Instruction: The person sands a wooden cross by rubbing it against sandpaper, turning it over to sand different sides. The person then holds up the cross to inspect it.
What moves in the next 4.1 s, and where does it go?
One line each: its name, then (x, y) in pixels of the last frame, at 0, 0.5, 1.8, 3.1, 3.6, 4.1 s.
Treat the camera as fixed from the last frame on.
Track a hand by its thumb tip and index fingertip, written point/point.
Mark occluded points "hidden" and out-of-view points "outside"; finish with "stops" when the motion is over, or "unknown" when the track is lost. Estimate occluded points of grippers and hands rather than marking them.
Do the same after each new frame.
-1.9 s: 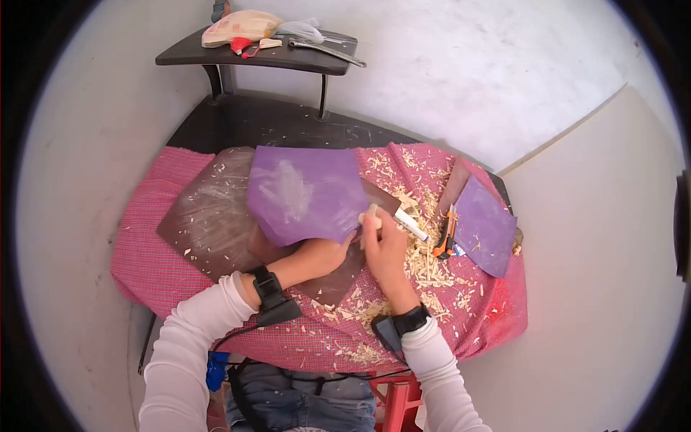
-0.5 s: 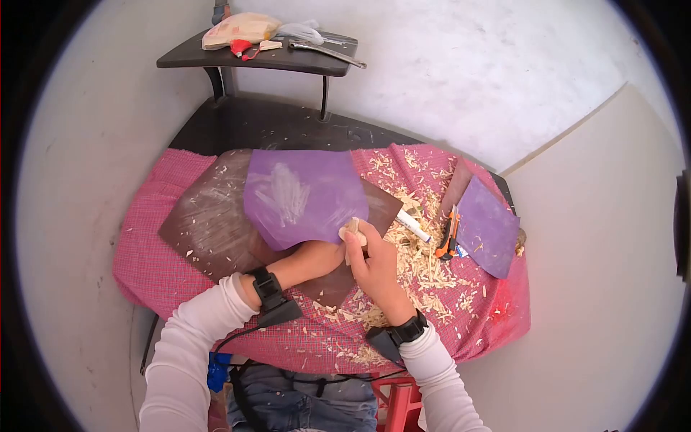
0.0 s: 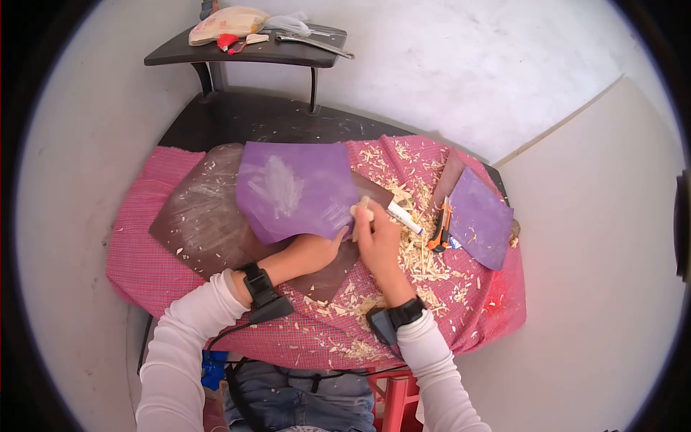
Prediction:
small wooden cross: (362, 211) (341, 224) (371, 213) (359, 211) (353, 214) (360, 208)
right hand: (357, 213)/(360, 202) (340, 225)/(345, 208) (386, 201)/(366, 200) (357, 212)/(354, 205) (351, 214)/(348, 208) (355, 212)/(358, 202)

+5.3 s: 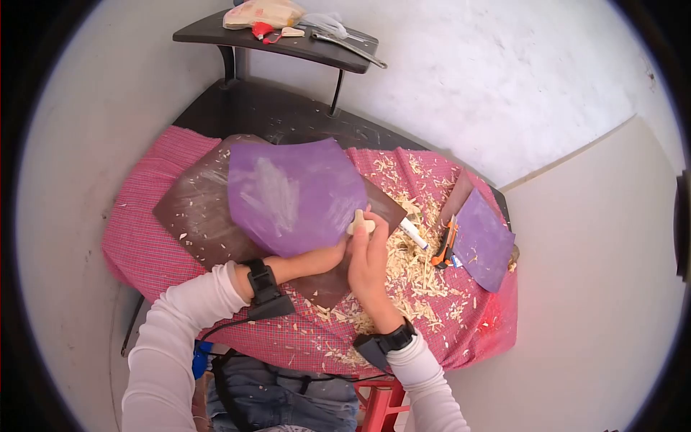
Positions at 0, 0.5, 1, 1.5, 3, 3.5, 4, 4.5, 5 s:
small wooden cross: (360, 225) (370, 220) (364, 223) (369, 222) (376, 220) (363, 225) (379, 225) (385, 221) (383, 220)
large purple sandpaper sheet with dust marks: (297, 194) (301, 197) (298, 197) (300, 198) (304, 196) (300, 194) (316, 189) (312, 179) (311, 180)
left hand: (356, 232)/(361, 225) (354, 236)/(356, 234) (353, 237)/(355, 231) (353, 239)/(356, 236) (348, 242)/(351, 240) (350, 237)/(353, 230) (354, 238)/(354, 221) (341, 210)/(345, 216) (343, 207)/(351, 209)
right hand: (366, 223)/(368, 211) (374, 221)/(372, 214) (368, 221)/(369, 213) (371, 223)/(372, 214) (374, 221)/(379, 214) (363, 227)/(369, 218) (392, 224)/(379, 220) (371, 226)/(389, 205) (386, 222)/(385, 212)

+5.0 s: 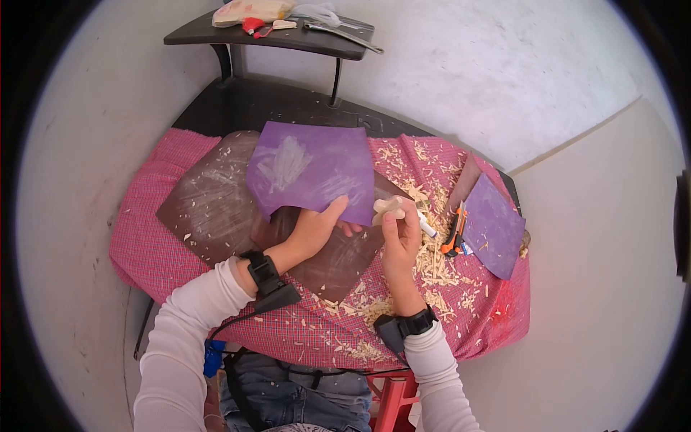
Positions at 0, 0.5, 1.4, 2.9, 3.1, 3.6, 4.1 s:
small wooden cross: (388, 210) (371, 208) (364, 212) (411, 198) (406, 198) (405, 197) (390, 199)
large purple sandpaper sheet with dust marks: (312, 172) (310, 177) (304, 176) (354, 177) (353, 175) (360, 171) (347, 166)
left hand: (346, 198)/(355, 199) (348, 213)/(351, 233) (349, 199)/(353, 220) (343, 215)/(341, 223) (340, 210)/(344, 212) (360, 215)/(373, 195) (352, 201)/(357, 198)
right hand: (391, 211)/(390, 200) (369, 215)/(368, 204) (373, 216)/(367, 203) (402, 202)/(406, 192) (398, 203)/(407, 192) (393, 204)/(402, 192) (380, 209)/(385, 196)

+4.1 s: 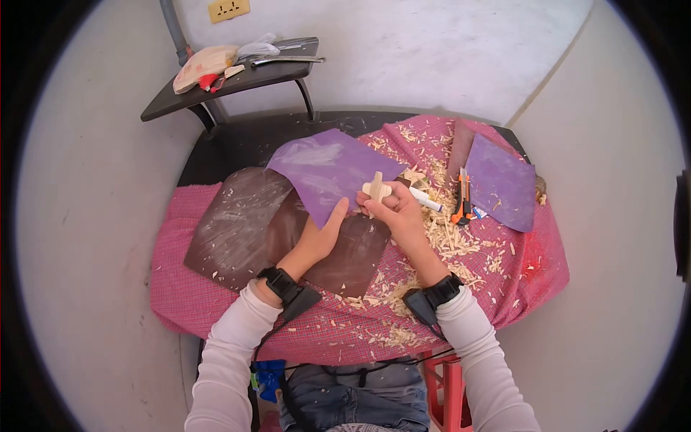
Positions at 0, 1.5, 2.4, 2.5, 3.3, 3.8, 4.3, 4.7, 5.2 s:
small wooden cross: (377, 189) (375, 190) (373, 216) (374, 213) (364, 205) (353, 255) (355, 251) (369, 202) (370, 196)
left hand: (344, 202)/(350, 198) (319, 203)/(333, 210) (331, 190)/(345, 196) (335, 195)/(351, 201) (338, 201)/(350, 194) (348, 206)/(364, 202) (334, 196)/(350, 191) (340, 201)/(353, 195) (342, 204)/(357, 198)
right hand: (370, 201)/(373, 188) (393, 184)/(363, 180) (374, 199)/(370, 200) (378, 199)/(374, 198) (362, 214)/(371, 191) (363, 214)/(363, 194) (359, 256)/(363, 236) (368, 210)/(371, 205) (367, 204)/(371, 202)

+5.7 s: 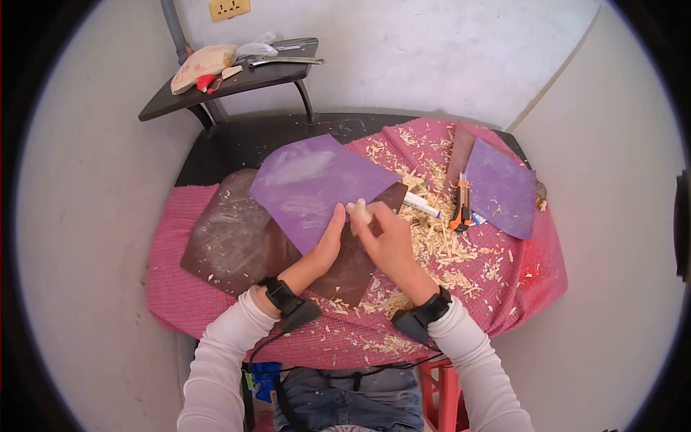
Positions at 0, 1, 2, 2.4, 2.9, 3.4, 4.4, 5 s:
small wooden cross: (360, 212) (371, 200) (354, 218) (370, 200) (353, 219) (371, 204) (356, 217) (357, 215)

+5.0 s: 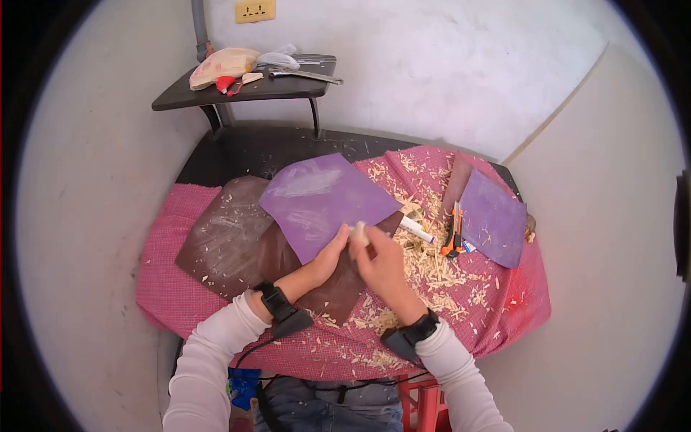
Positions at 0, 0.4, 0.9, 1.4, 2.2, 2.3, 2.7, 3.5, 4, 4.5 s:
small wooden cross: (360, 233) (359, 231) (376, 224) (364, 228) (382, 220) (359, 233) (360, 231) (380, 221) (358, 234) (373, 222)
right hand: (357, 236)/(359, 235) (356, 234)/(358, 230) (374, 223)/(376, 225) (364, 229)/(364, 226) (380, 224)/(380, 223) (363, 231)/(364, 227) (360, 235)/(360, 230) (376, 224)/(376, 221) (356, 239)/(356, 234) (370, 228)/(370, 226)

